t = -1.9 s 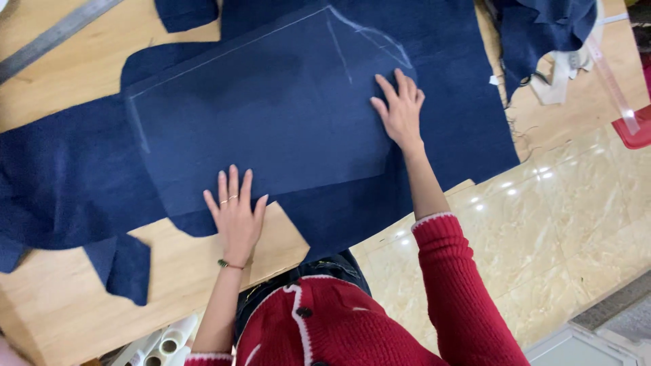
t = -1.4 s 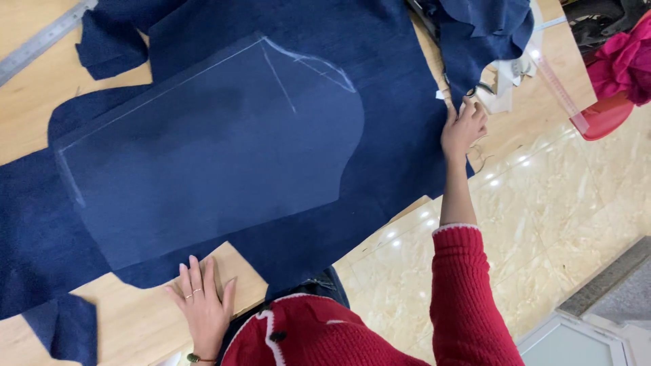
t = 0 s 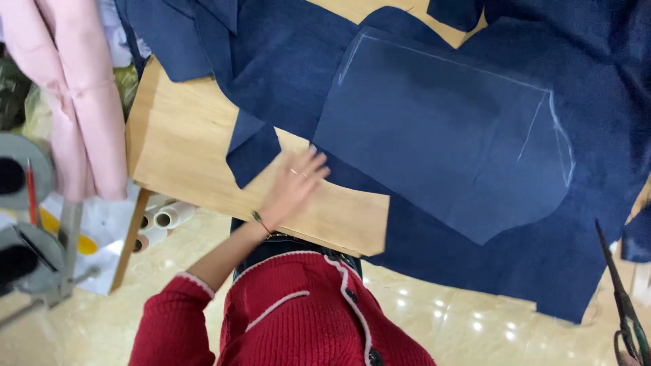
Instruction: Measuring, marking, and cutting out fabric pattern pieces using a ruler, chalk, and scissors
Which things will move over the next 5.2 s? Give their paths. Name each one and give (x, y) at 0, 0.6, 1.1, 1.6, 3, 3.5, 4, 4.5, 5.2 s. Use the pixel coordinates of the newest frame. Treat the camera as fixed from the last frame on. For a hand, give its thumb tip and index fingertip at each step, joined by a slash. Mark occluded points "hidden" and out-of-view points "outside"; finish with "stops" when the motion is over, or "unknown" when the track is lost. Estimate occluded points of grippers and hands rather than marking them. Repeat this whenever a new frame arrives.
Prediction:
large black-handled tailor's scissors: hidden (293, 174) (245, 144) (271, 127) (287, 73) (294, 58) (300, 35) (313, 45) (469, 237)
long navy fabric offcut: (244, 61) (244, 61) (244, 61) (244, 61) (244, 61) (244, 61) (244, 61) (197, 19) (200, 23)
left hand: (322, 184)/(330, 169) (273, 128)/(285, 128) (278, 124)/(279, 124) (280, 124)/(282, 122) (282, 116)/(280, 113) (282, 117)/(280, 113) (283, 117)/(281, 113) (273, 105)/(280, 90) (298, 100)/(306, 75)

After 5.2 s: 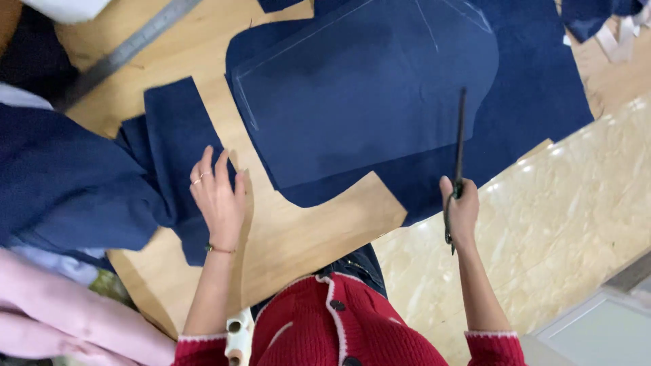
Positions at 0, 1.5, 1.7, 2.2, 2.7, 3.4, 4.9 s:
large black-handled tailor's scissors: (458, 178) (554, 75) (558, 54) outside (550, 67) (503, 169) (577, 21)
chalk-marked blue sleeve piece: (366, 89) (366, 89) (374, 89) (388, 84) (397, 76) (384, 93) (389, 112)
large navy fabric sheet: (519, 76) (500, 45) (513, 21) outside outside (520, 28) (510, 63)
long navy fabric offcut: (112, 178) (185, 149) stops
right hand: (441, 178)/(448, 188) (550, 100)/(559, 92) (552, 77)/(563, 68) (560, 11)/outside (534, 80)/(555, 72) (492, 183)/(503, 179) (571, 34)/(595, 16)

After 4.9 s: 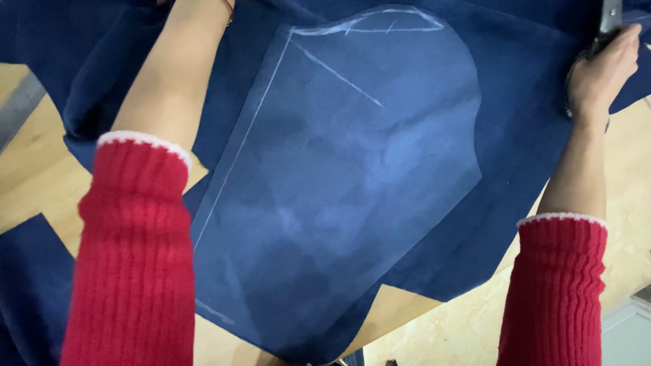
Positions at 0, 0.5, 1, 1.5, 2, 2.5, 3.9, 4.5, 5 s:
large black-handled tailor's scissors: (608, 30) (602, 15) (594, 43) (434, 315) outside outside outside outside outside
chalk-marked blue sleeve piece: (336, 173) (350, 166) (345, 179) (249, 300) stops
large navy fabric sheet: (498, 102) (500, 96) (501, 96) (327, 361) stops
right hand: (598, 49)/(638, 26) (596, 37)/(611, 14) (568, 60)/(607, 44) (423, 337)/(443, 332) outside outside outside outside outside

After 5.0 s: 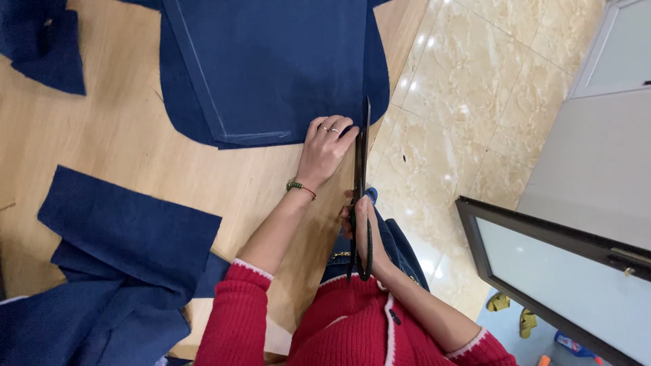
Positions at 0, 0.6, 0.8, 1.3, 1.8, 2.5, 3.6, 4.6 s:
large black-handled tailor's scissors: (361, 188) (362, 189) (363, 189) (362, 189) (363, 181) (364, 160) (366, 105) (371, 73)
right hand: (365, 199)/(344, 195) (364, 198)/(346, 200) (364, 197)/(346, 199) (365, 195)/(346, 198) (365, 189)/(346, 192) (365, 162)/(345, 176) (361, 106)/(347, 129) (364, 59)/(352, 87)

